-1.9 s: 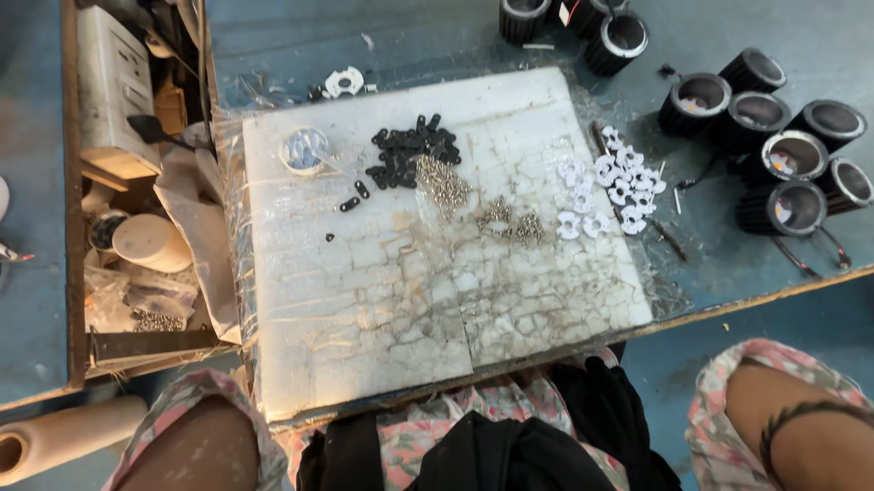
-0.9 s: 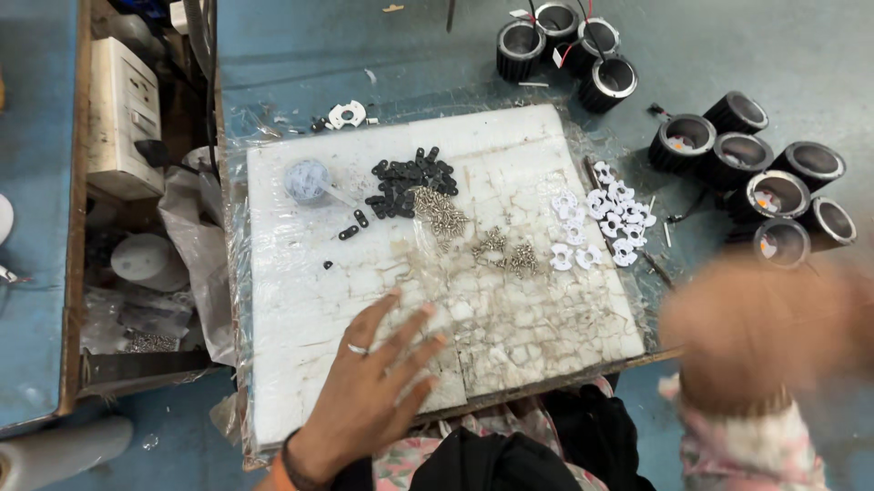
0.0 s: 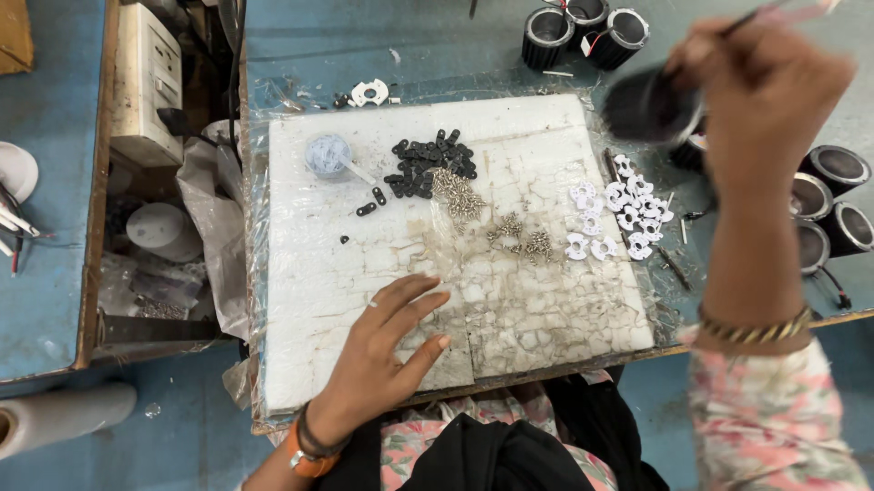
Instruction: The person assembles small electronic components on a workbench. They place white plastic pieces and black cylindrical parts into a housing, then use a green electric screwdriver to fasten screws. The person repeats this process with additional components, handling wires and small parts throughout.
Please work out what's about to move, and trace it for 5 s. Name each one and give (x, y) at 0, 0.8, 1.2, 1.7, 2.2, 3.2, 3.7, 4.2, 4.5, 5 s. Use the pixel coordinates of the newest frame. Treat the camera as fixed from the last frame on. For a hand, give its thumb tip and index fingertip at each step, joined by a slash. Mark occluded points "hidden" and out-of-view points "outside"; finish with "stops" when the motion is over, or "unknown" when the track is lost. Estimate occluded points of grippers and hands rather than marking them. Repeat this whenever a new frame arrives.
black cylindrical lamp housing with wired LED: (650, 106) (438, 329) (443, 336) (445, 338) (454, 330) (468, 315) (456, 323) (462, 325) (453, 321) (450, 319)
left hand: (444, 338)/(443, 295) (433, 375)/(420, 296) (442, 374)/(441, 301) (443, 372)/(445, 299) (460, 371)/(448, 293) (468, 353)/(466, 294) (460, 352)/(456, 286) (458, 363)/(455, 305) (451, 359)/(441, 298) (448, 341)/(438, 326)
right hand: (691, 52)/(686, 80) (449, 299)/(446, 286) (465, 311)/(465, 275) (468, 324)/(464, 291) (470, 358)/(496, 359) (465, 312)/(470, 304) (469, 324)/(464, 315) (465, 317)/(457, 308) (462, 325)/(455, 312) (463, 330)/(457, 321)

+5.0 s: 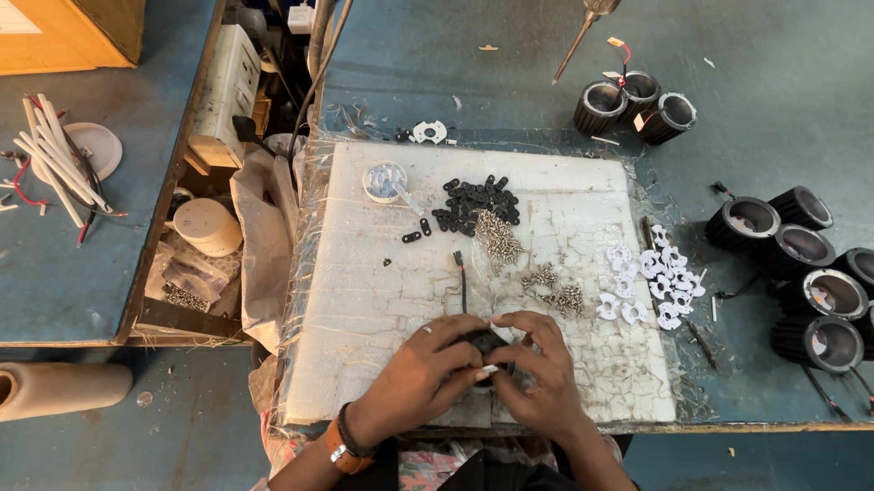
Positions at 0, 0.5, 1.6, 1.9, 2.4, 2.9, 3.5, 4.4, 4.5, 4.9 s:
white plastic LED holder: hidden hidden (645, 247) (493, 322) (493, 342) (499, 354) (490, 347) (480, 358) (484, 354) (468, 317)
left hand: (485, 376)/(476, 359) (482, 374)/(479, 359) (480, 360)/(480, 346) (479, 362)/(478, 350) (481, 363)/(477, 350) (490, 357)/(480, 349) (483, 352)/(481, 349) (471, 360)/(467, 361) (472, 356)/(472, 360) (458, 321)/(462, 329)
right hand: (496, 368)/(492, 359) (486, 367)/(491, 357) (635, 250)/(638, 246) (514, 322)/(509, 318) (505, 342)/(508, 340) (502, 346)/(514, 343) (502, 347)/(495, 336) (492, 356)/(486, 340) (496, 315)/(489, 303) (410, 210)/(422, 196)

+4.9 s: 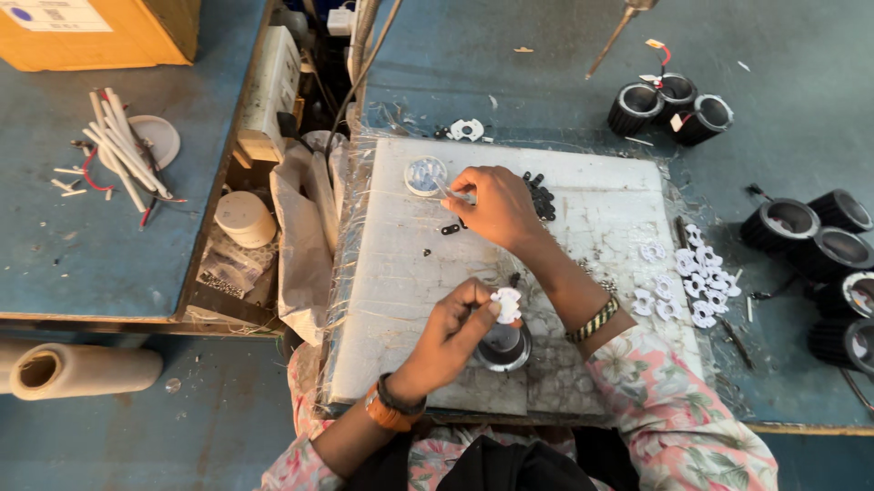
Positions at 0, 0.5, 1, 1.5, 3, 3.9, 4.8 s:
thin translucent paste applicator stick: (448, 192) (444, 190) (443, 148) (433, 155) (438, 153) (538, 314) (532, 312)
right hand: (445, 202)/(457, 190) (453, 195)/(457, 190) (458, 150)/(457, 148) (450, 145)/(449, 144) (450, 149)/(451, 150) (565, 319)/(564, 312) (558, 322)/(545, 310)

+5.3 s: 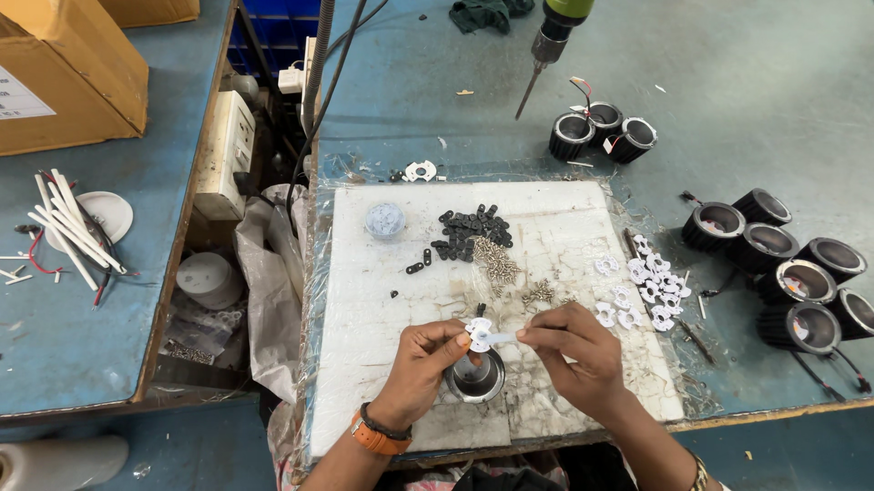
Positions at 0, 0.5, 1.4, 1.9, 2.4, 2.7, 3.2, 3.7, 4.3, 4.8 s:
white plastic LED holder: (479, 334) (480, 331) (478, 333) (478, 331) (475, 340) (475, 339) (489, 339) (490, 340) (505, 362) (497, 356)
thin translucent paste applicator stick: (504, 337) (504, 334) (497, 323) (493, 293) (390, 228) (411, 231) stops
left hand: (467, 339)/(479, 344) (467, 335)/(479, 340) (467, 337)/(477, 343) (465, 336)/(476, 340) (461, 341)/(473, 350) (464, 341)/(476, 349) (476, 345)/(483, 351) (477, 344)/(484, 346) (489, 369)/(495, 357) (485, 356)/(486, 356)
right hand: (532, 339)/(522, 334) (544, 349)/(513, 334) (526, 331)/(511, 315) (509, 292)/(501, 283) (405, 227)/(400, 225) (459, 269)/(449, 230) (486, 360)/(488, 307) (481, 366)/(497, 315) (500, 380)/(517, 342) (485, 393)/(520, 342)

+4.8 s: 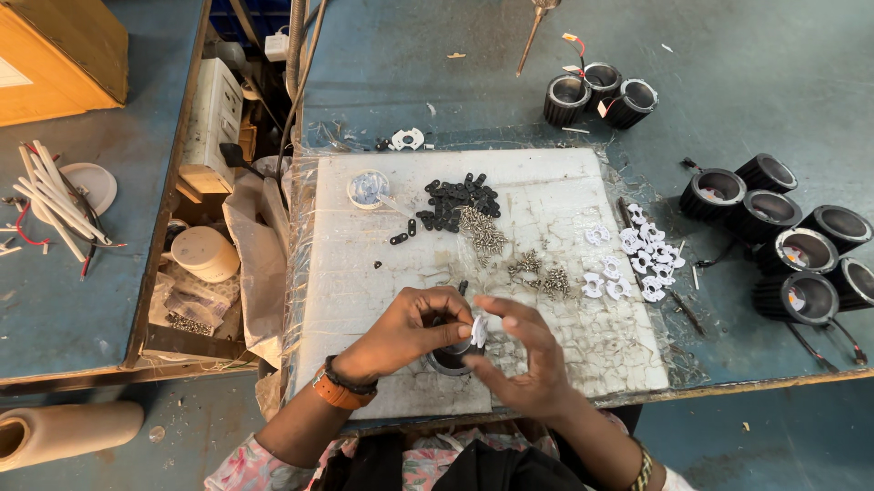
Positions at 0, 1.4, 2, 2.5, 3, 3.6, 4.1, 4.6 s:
black cylindrical lamp housing with wired LED: (453, 349) (472, 350) (467, 346) (468, 345) (465, 345) (462, 343) (460, 344) (458, 350)
white plastic LED holder: (479, 331) hidden hidden hidden (461, 348) stops
left hand: (467, 332)/(469, 331) (452, 344)/(451, 337) (456, 344)/(449, 342) (461, 344)/(457, 339) (453, 399)/(457, 364) (451, 395)/(458, 358) (450, 386)/(454, 360) (444, 380)/(454, 364)
right hand: (467, 368)/(499, 319) (463, 386)/(506, 302) (466, 387)/(470, 356) (482, 378)/(474, 349) (485, 377)/(476, 350) (485, 373)/(474, 347) (475, 383)/(470, 339) (472, 377)/(480, 324)

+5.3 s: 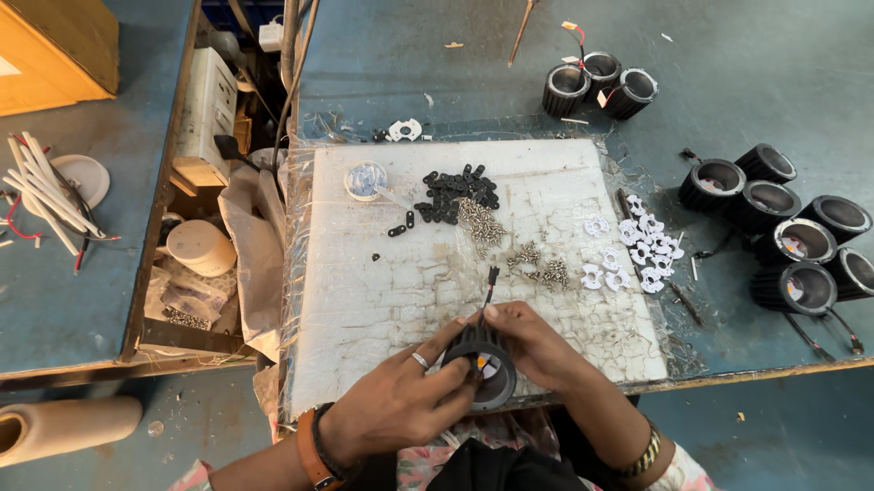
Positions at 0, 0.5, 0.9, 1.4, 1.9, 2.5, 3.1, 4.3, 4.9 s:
black cylindrical lamp housing with wired LED: (481, 368) (482, 375) (489, 376) (477, 361) (467, 337) (466, 338) (464, 336) stops
white plastic LED holder: (488, 366) (489, 371) (496, 372) (483, 357) (470, 333) (469, 335) (467, 332) (460, 333) (466, 329)
green electric screwdriver: (524, 25) (524, 25) (524, 25) (524, 25) (524, 25) (524, 25) (524, 25) hidden (711, 84)
left hand: (448, 398)/(459, 382) (453, 405)/(463, 386) (459, 406)/(470, 385) (449, 390)/(460, 372) (441, 363)/(458, 340) (446, 363)/(455, 347) (442, 361)/(452, 347) (447, 368)/(448, 352) (453, 363)/(451, 350)
right hand: (493, 306)/(476, 327) (481, 312)/(468, 327) (480, 299)/(472, 316) (504, 304)/(496, 281) (529, 329)/(526, 302) (511, 329)/(505, 308) (517, 320)/(509, 305) unknown

